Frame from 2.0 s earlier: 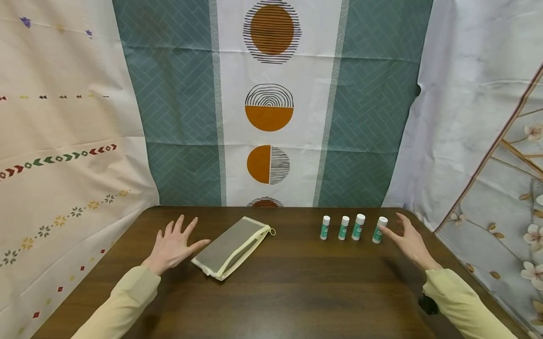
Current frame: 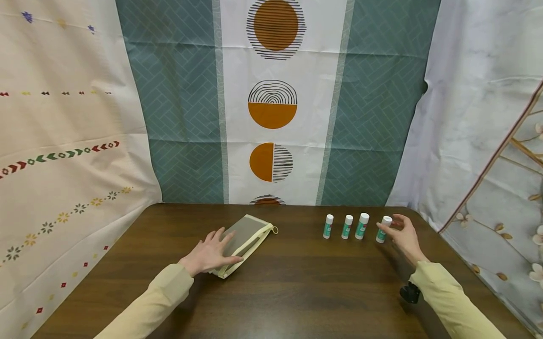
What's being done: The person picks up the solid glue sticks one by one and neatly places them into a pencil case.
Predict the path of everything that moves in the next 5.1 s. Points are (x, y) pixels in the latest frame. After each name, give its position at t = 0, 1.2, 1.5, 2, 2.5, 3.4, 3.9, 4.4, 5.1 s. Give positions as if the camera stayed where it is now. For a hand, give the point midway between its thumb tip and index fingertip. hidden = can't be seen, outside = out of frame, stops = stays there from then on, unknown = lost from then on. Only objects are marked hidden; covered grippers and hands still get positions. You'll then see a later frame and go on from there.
large green and white glue stick: (384, 229) (383, 229) (383, 229) (388, 225) (381, 219) (332, 221) (304, 227) (292, 228) (276, 231)
right hand: (387, 220) (383, 223) (385, 223) (389, 218) (382, 214) (334, 214) (306, 219) (293, 221) (276, 223)

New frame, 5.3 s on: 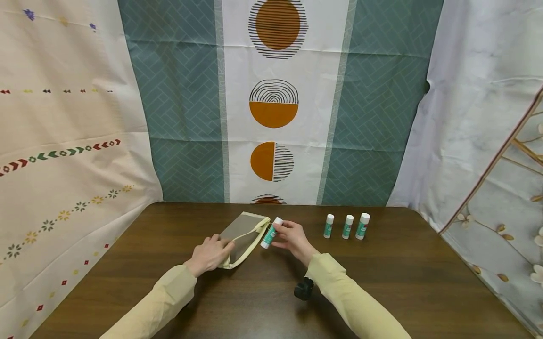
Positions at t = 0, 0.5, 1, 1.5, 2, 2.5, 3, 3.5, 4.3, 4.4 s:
large green and white glue stick: (271, 233) (260, 240) (254, 242) (253, 242) (251, 242) (251, 244) (245, 246) stops
right hand: (271, 225) (260, 231) (253, 235) (253, 237) (249, 238) (251, 237) (248, 239) (245, 240) (256, 238) (260, 238)

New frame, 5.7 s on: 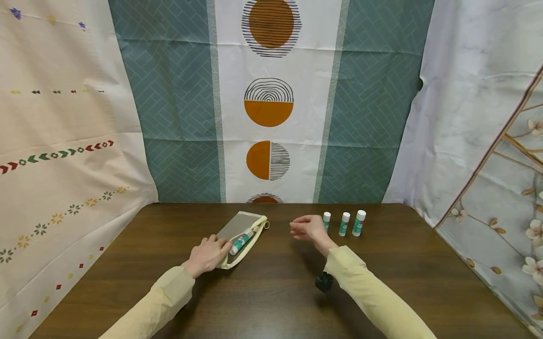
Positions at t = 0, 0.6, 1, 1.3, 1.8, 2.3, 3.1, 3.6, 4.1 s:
small green and white glue stick: (326, 222) (326, 222) (326, 222) (326, 222) (326, 222) (326, 222) (324, 224) (318, 222) (304, 226)
right hand: (290, 223) (310, 209) (321, 205) (325, 209) (324, 214) (323, 218) (322, 220) (316, 218) (302, 221)

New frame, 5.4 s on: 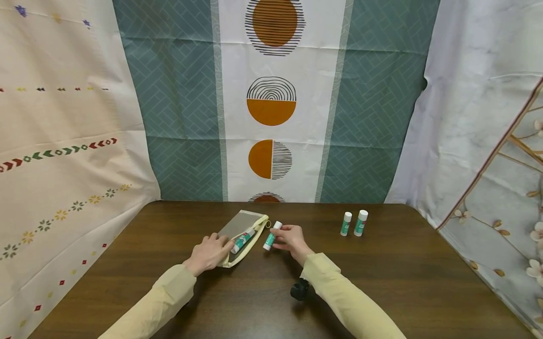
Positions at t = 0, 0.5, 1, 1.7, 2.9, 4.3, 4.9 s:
small green and white glue stick: (272, 235) (266, 236) (260, 237) (254, 241) (247, 244) (241, 238) (242, 240)
right hand: (271, 230) (266, 230) (259, 232) (252, 235) (248, 237) (244, 238) (252, 237)

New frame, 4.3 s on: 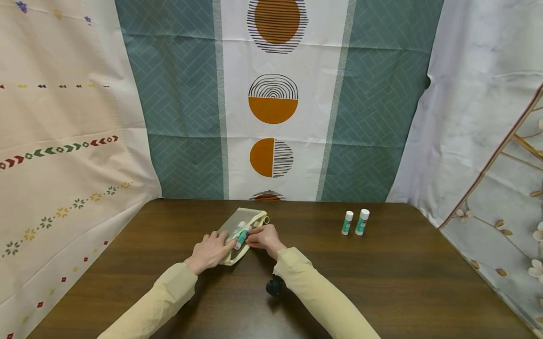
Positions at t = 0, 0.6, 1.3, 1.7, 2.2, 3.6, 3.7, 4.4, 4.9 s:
small green and white glue stick: (347, 222) (347, 222) (347, 222) (347, 222) (347, 222) (347, 222) (347, 222) (343, 223) (328, 227)
right hand: (246, 236) (253, 235) (285, 226) (307, 222) (328, 213) (351, 213) (351, 213) (345, 219) (331, 225)

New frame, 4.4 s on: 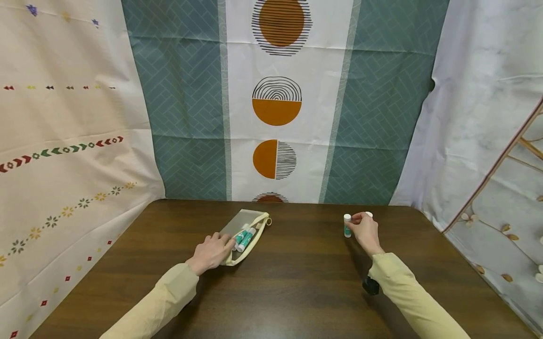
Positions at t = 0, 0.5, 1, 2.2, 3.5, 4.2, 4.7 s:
small green and white glue stick: (347, 225) (331, 229) (330, 228) (329, 224) (307, 229) (289, 232) (277, 235)
right hand: (348, 222) (334, 227) (332, 233) (328, 229) (305, 232) (286, 234) (274, 237)

